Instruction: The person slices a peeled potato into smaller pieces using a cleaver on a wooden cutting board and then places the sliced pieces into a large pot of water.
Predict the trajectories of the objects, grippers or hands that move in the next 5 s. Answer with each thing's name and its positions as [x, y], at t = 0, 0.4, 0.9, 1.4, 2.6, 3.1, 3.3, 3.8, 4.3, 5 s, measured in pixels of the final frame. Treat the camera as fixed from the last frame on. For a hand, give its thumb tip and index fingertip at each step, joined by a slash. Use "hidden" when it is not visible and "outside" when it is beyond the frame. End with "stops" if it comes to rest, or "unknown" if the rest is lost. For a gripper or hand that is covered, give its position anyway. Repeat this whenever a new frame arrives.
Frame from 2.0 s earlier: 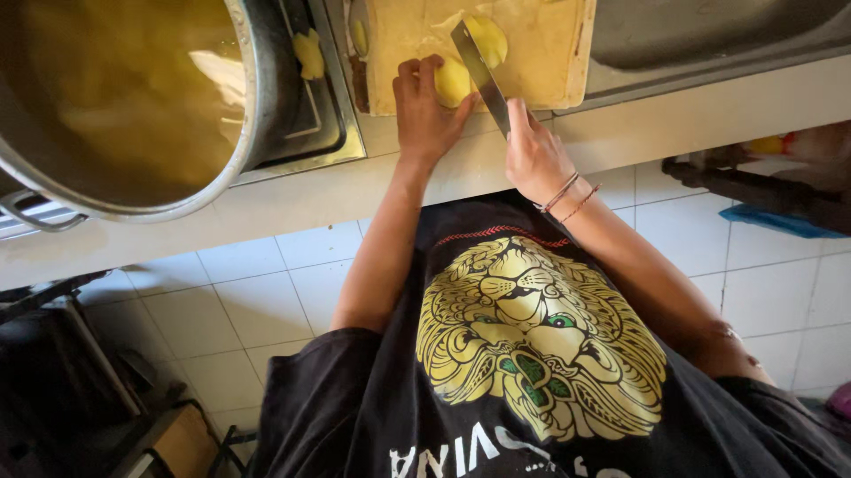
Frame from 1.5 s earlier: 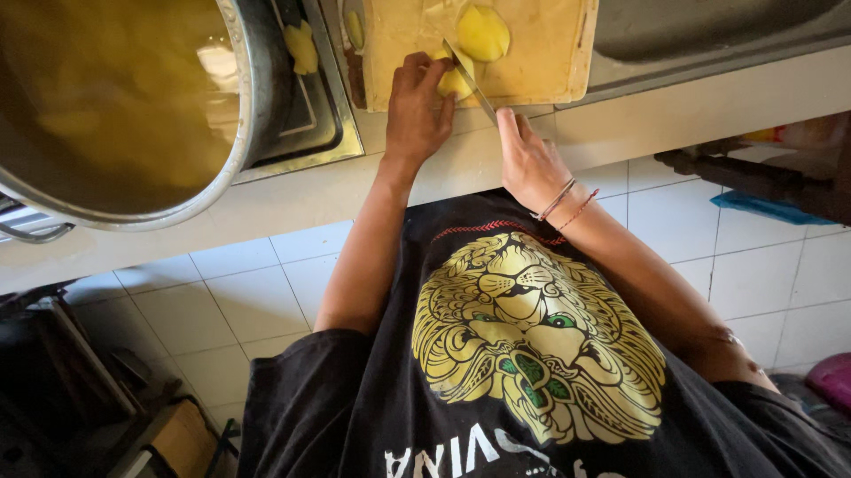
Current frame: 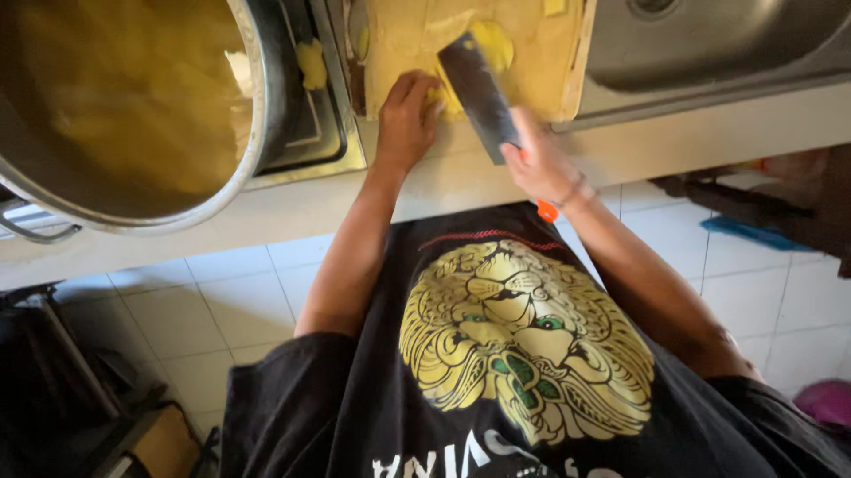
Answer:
cleaver with orange handle: [479, 96] [544, 43] [519, 74] [487, 52] [447, 61] [471, 55] [475, 55] [510, 82] [508, 109] [500, 136]
bunch of cut potato pieces: [444, 93] [448, 85] [467, 66] [474, 44] hidden hidden hidden hidden hidden hidden
peeled potato: hidden hidden hidden hidden hidden [205, 55] [127, 18] [346, 12] [400, 60] [392, 73]
left hand: [439, 103]/[436, 82] [451, 104]/[430, 63] [507, 66]/[457, 42] [517, 66]/[467, 20] [303, 86]/[284, 57] [198, 37]/[205, 30] outside [365, 46]/outside [406, 91]/[386, 28] [394, 113]/[383, 41]
right hand: [511, 144]/[520, 101] [565, 90]/[573, 21] [542, 108]/[526, 45] [511, 122]/[504, 56] [460, 132]/[481, 50] [482, 130]/[511, 49] [487, 128]/[508, 51] [513, 146]/[538, 79] [514, 162]/[532, 107] [504, 181]/[520, 132]

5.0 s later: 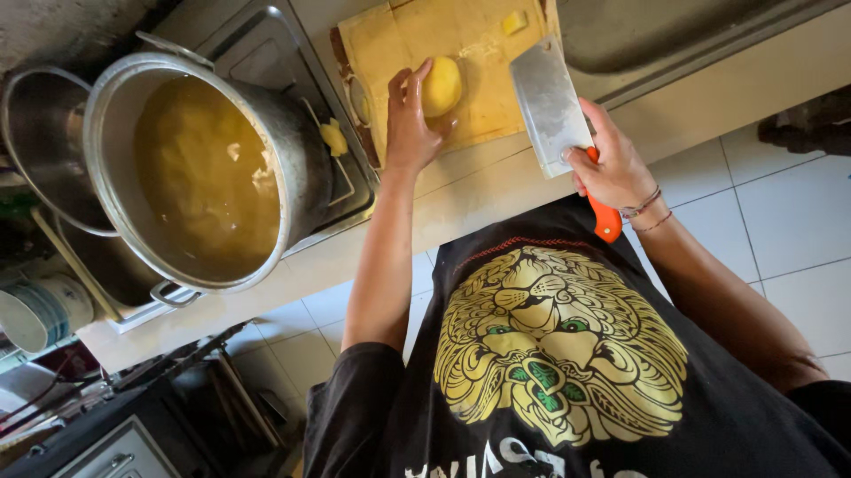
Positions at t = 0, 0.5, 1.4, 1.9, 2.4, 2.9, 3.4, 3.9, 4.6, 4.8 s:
cleaver with orange handle: [552, 112] [552, 108] [473, 101] [469, 100] [467, 99] [473, 92] [487, 82] [509, 94] [538, 105] [527, 101]
peeled potato: [440, 86] [451, 97] [461, 86] [456, 64] [453, 56] [439, 78] [434, 104] [411, 121] [411, 121] [400, 143]
left hand: [451, 122]/[428, 63] [457, 123]/[430, 82] [466, 128]/[450, 88] [469, 127]/[452, 88] [469, 122]/[455, 85] [465, 119]/[450, 83] [447, 89]/[445, 76] [501, 29]/outside [409, 101]/[376, 84] [451, 135]/[422, 114]
right hand: [566, 153]/[572, 102] [566, 154]/[577, 102] [525, 158]/[504, 111] [522, 154]/[502, 121] [520, 150]/[498, 119] [512, 133]/[494, 100] [514, 124]/[506, 87] [521, 129]/[499, 104] [566, 154]/[555, 116] [553, 147]/[548, 120]

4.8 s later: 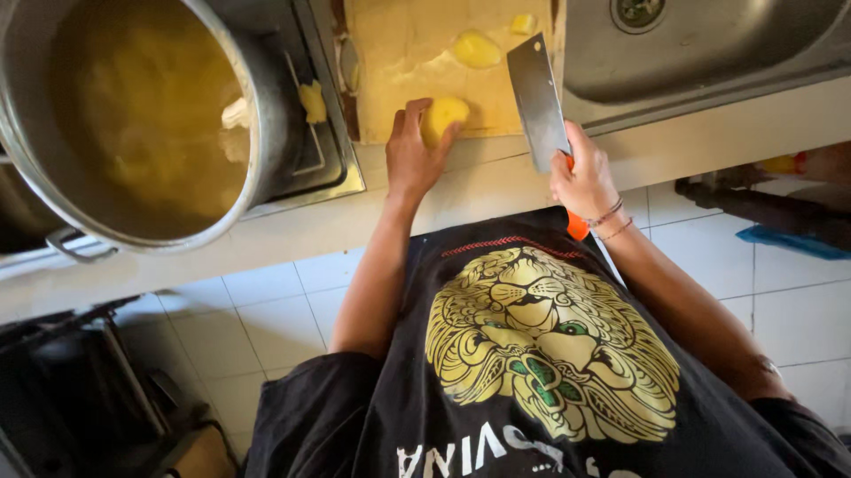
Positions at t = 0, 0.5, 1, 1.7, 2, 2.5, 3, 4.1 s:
cleaver with orange handle: [539, 106] [456, 92] [470, 104] [461, 99] [462, 102] [465, 102] [461, 104] [492, 103]
peeled potato: [444, 119] [438, 98] [466, 78] [466, 82] [465, 84] [465, 88] [463, 90] [430, 120]
left hand: [460, 127]/[432, 101] [454, 118]/[422, 83] [458, 120]/[446, 82] [463, 121]/[445, 85] [464, 121]/[444, 85] [467, 121]/[451, 86] [470, 121]/[451, 87] [399, 139]/[395, 114]
right hand: [557, 154]/[556, 128] [488, 140]/[484, 102] [508, 156]/[498, 113] [511, 161]/[499, 121] [512, 162]/[500, 121] [515, 164]/[502, 126] [510, 163]/[500, 129] [527, 159]/[522, 124]

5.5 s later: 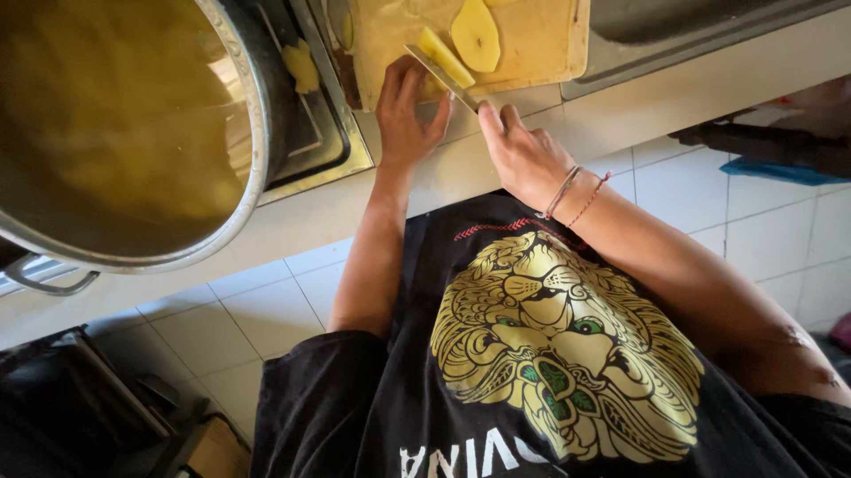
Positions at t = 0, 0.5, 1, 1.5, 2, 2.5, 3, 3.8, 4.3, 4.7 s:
cleaver with orange handle: [444, 78] [443, 75] [462, 65] [545, 49] [531, 56] [546, 51] [654, 91] [513, 29] [520, 28] [515, 33]
peeled potato: [437, 68] [438, 66] [445, 74] [422, 65] [402, 71] [402, 71] [446, 47] [495, 12] outside outside
flat oval potato slice: [476, 35] [476, 35] [476, 35] [476, 35] [503, 26] outside stops
flat oval potato slice: hidden hidden hidden hidden [506, 54] outside outside stops
left hand: [449, 89]/[430, 63] [450, 91]/[430, 62] [453, 94]/[438, 63] [435, 74]/[408, 49] [500, 47]/[489, 17] [526, 18]/outside [433, 67]/[421, 7] [474, 45]/[479, 13] [483, 40]/[495, 5] [481, 40]/[495, 7]
right hand: [502, 147]/[489, 107] [500, 146]/[485, 104] [505, 140]/[498, 89] [562, 107]/[571, 69] [551, 110]/[516, 72] [560, 104]/[531, 54] [634, 173]/[650, 123] [540, 105]/[542, 49] [541, 112]/[543, 59] [539, 116]/[541, 67]

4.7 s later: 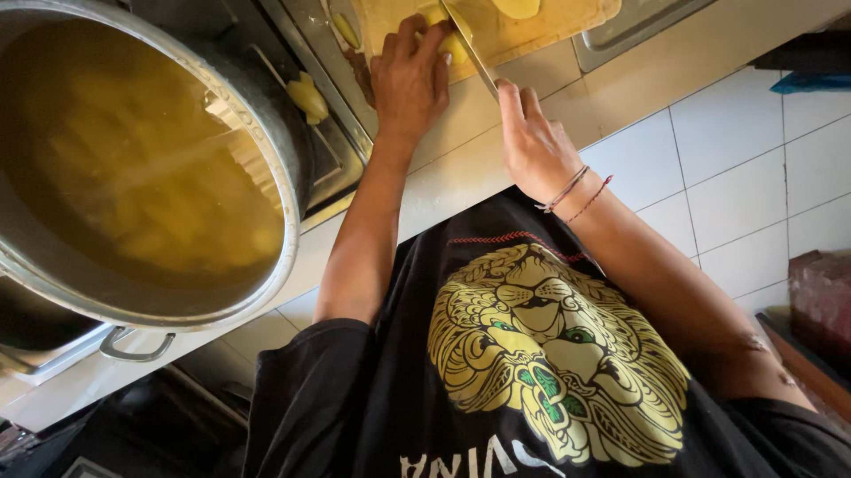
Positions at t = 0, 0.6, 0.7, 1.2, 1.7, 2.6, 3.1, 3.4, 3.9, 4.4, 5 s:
cleaver with orange handle: [471, 53] [468, 49] [471, 49] [520, 66] [709, 119] [586, 9] [483, 35] [457, 4] [443, 27] [457, 19] [442, 33]
peeled potato: [452, 36] [450, 23] [450, 22] [435, 66] [323, 128] [127, 236] hidden hidden hidden hidden hidden
flat oval potato slice: [517, 5] [517, 5] [517, 5] [517, 5] [517, 5] [517, 5] [416, 54] [412, 27] [429, 42] [425, 51] [433, 43]
left hand: [442, 59]/[448, 25] [443, 60]/[447, 31] [445, 61]/[445, 31] [438, 71]/[418, 30] [456, 68]/outside [189, 178]/[127, 159] [395, 80]/[400, 8] [435, 56]/[406, 17] [436, 61]/[424, 15] [435, 64]/[420, 18] [420, 52]/[417, 30]
right hand: [512, 133]/[505, 84] [524, 126]/[510, 87] [525, 127]/[513, 90] [532, 125]/[552, 79] [654, 180]/[684, 152] [601, 71]/[615, 11] [526, 92]/[518, 40] [504, 75]/[496, 20] [509, 100]/[488, 55] [506, 84]/[497, 23] [509, 107]/[488, 58]

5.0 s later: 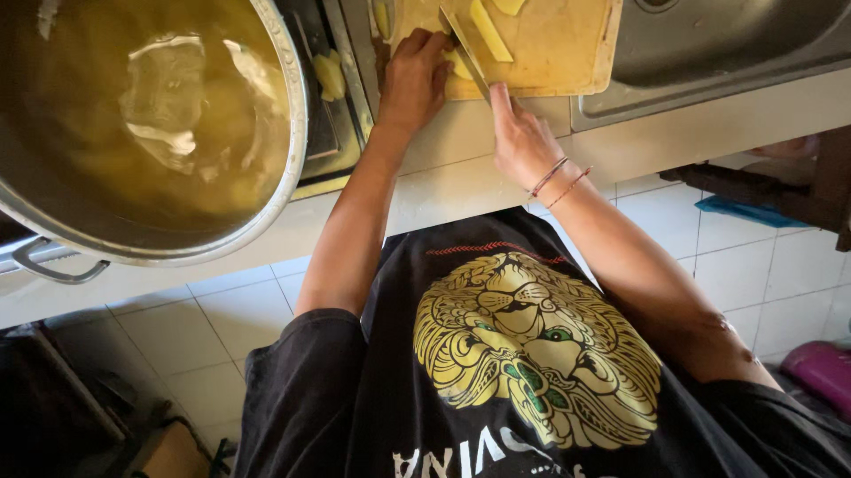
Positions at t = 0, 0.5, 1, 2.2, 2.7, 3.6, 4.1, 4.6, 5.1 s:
cleaver with orange handle: [467, 56] [512, 69] [664, 151] [640, 160] [487, 58] [486, 57] [486, 65] [481, 55] [628, 140]
flat oval potato slice: [509, 5] [509, 5] [509, 5] [459, 56] [469, 68] [482, 55] [484, 57] [484, 46] [472, 47]
left hand: [444, 66]/[449, 45] [445, 64]/[448, 46] [471, 88]/[431, 28] [447, 84]/[473, 23] [458, 85]/[466, 48] [470, 83]/[478, 45] [463, 79]/[468, 53] [461, 62]/[463, 47] [494, 61]/[474, 13]
right hand: [506, 133]/[499, 86] [525, 131]/[542, 89] [623, 200]/[652, 176] [602, 212]/[624, 189] [513, 138]/[517, 83] [509, 141]/[512, 94] [504, 140]/[516, 86] [497, 126]/[510, 70] [596, 193]/[622, 164]

